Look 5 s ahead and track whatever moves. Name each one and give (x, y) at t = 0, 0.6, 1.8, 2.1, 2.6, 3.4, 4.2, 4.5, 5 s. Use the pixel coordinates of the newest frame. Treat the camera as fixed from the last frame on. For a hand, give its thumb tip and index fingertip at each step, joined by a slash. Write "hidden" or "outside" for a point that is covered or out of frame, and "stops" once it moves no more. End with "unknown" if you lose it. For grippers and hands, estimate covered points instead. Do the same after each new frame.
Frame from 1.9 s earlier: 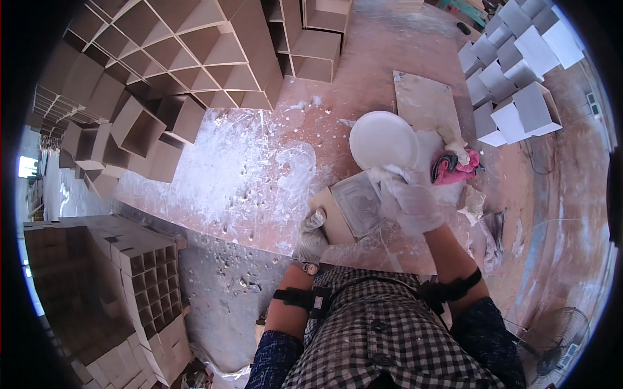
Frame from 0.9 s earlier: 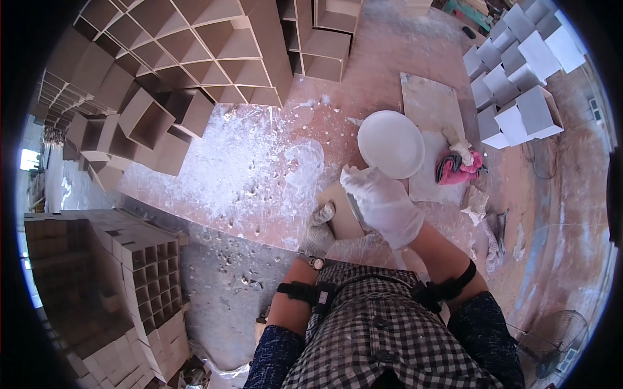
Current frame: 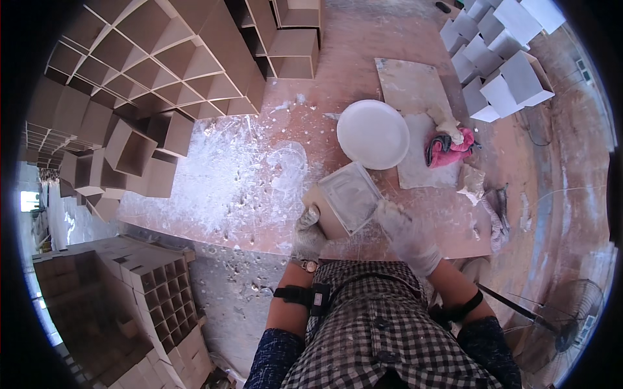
small open-top wooden box: (344, 200) (340, 202) (344, 197) (344, 198) (341, 198) (333, 204) (341, 206) (351, 217) (361, 220)
paint-soaked white rag: (384, 216) (384, 212) (349, 213) (378, 221) (378, 191) (421, 191) (406, 210) (373, 195) (405, 212)
left hand: (312, 207)/(325, 193) (307, 208)/(321, 196) (313, 208)/(326, 191) (315, 205)/(326, 189) (313, 204)/(324, 191) (308, 209)/(314, 190) (336, 201)/(335, 191) (333, 195)/(344, 189) (377, 246)/(366, 231)
right hand: (390, 226)/(378, 210) (391, 220)/(379, 204) (362, 228)/(348, 207) (385, 242)/(371, 221) (376, 195)/(368, 191) (429, 181)/(417, 167) (410, 197)/(408, 176) (379, 204)/(371, 191) (407, 206)/(410, 187)

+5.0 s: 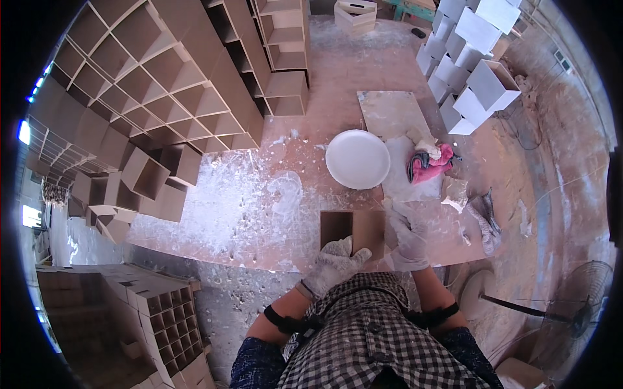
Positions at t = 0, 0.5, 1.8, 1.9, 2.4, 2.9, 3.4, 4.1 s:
small open-top wooden box: (352, 234) (325, 212) (316, 219) (318, 221) (317, 222) (310, 224) (313, 223) (291, 220)
paint-soaked white rag: (391, 224) (373, 211) (368, 240) (366, 230) (340, 236) (342, 229) (319, 260) (339, 264)
left hand: (368, 256)/(358, 245) (354, 237)/(345, 220) (329, 254)/(320, 233) (318, 257)/(316, 234) (293, 243)/(301, 231) (305, 255)/(307, 241) (301, 252)/(306, 239) (298, 248)/(292, 238)
right hand: (392, 219)/(394, 201) (371, 210)/(364, 193) (366, 254)/(359, 233) (371, 239)/(367, 217) (341, 253)/(340, 227) (342, 244)/(335, 224) (326, 276)/(313, 256) (336, 259)/(334, 241)

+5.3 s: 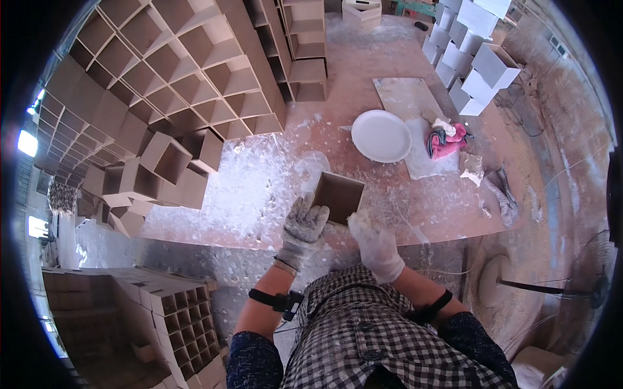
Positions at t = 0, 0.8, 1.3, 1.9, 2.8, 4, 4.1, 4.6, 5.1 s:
small open-top wooden box: (338, 198) (335, 198) (334, 197) (329, 198) (341, 202) (344, 206) (344, 206) (346, 201) (329, 210)
paint-soaked white rag: (357, 225) (365, 190) (358, 201) (388, 209) (385, 192) (369, 209) (364, 203) (400, 245) (402, 239)
left hand: (323, 227)/(325, 210) (321, 227)/(327, 209) (321, 226)/(323, 209) (357, 223)/(347, 211) (349, 241)/(351, 220) (324, 235)/(334, 216) (325, 234)/(334, 215) (355, 220)/(357, 203) (329, 219)/(338, 200)
right hand: (359, 238)/(351, 219) (370, 206)/(360, 187) (363, 221)/(352, 202) (396, 202)/(395, 196) (388, 198)/(388, 172) (374, 226)/(365, 201) (374, 223)/(365, 198) (393, 254)/(411, 236) (416, 231)/(408, 214)

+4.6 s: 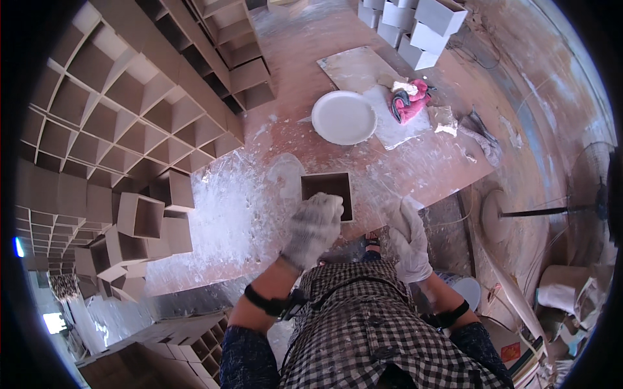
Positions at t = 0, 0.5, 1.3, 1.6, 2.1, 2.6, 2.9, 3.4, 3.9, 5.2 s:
small open-top wooden box: (327, 196) (313, 210) (334, 197) (334, 197) (335, 194) (340, 189) stops
paint-soaked white rag: (396, 222) (397, 215) (370, 128) (361, 129) (361, 114) (373, 138) (358, 174) (351, 157) (339, 161) (371, 195)
left hand: (343, 212)/(339, 195) (316, 219)/(319, 196) (332, 214)/(329, 206) (329, 218)/(327, 212) (325, 216)/(325, 210) (340, 208)/(336, 200) (341, 203)/(335, 193) (341, 201)/(335, 190) (343, 206)/(337, 193) (344, 210)/(339, 196)
right hand: (393, 233)/(404, 208) (408, 204)/(393, 187) (369, 125)/(361, 121) (361, 132)/(353, 129) (363, 121)/(354, 115) (381, 141)/(370, 135) (364, 180)/(357, 171) (360, 159)/(350, 155) (356, 172)/(341, 167) (377, 198)/(362, 198)

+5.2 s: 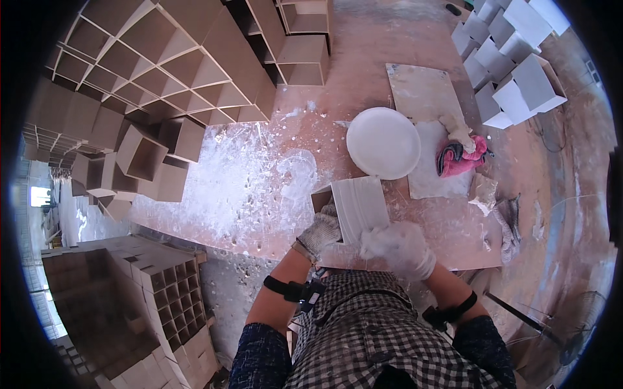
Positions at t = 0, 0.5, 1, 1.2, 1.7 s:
paint-soaked white rag: (372, 243) (381, 246) (351, 233) (367, 269) (366, 194)
left hand: (344, 230)/(347, 214) (339, 230)/(345, 215) (343, 228)/(345, 211) (334, 233)/(339, 213) (344, 221)/(344, 198)
right hand: (376, 249)/(362, 241) (388, 249)/(379, 243) (359, 242)/(344, 233) (371, 283)/(360, 275) (373, 210)/(365, 188)

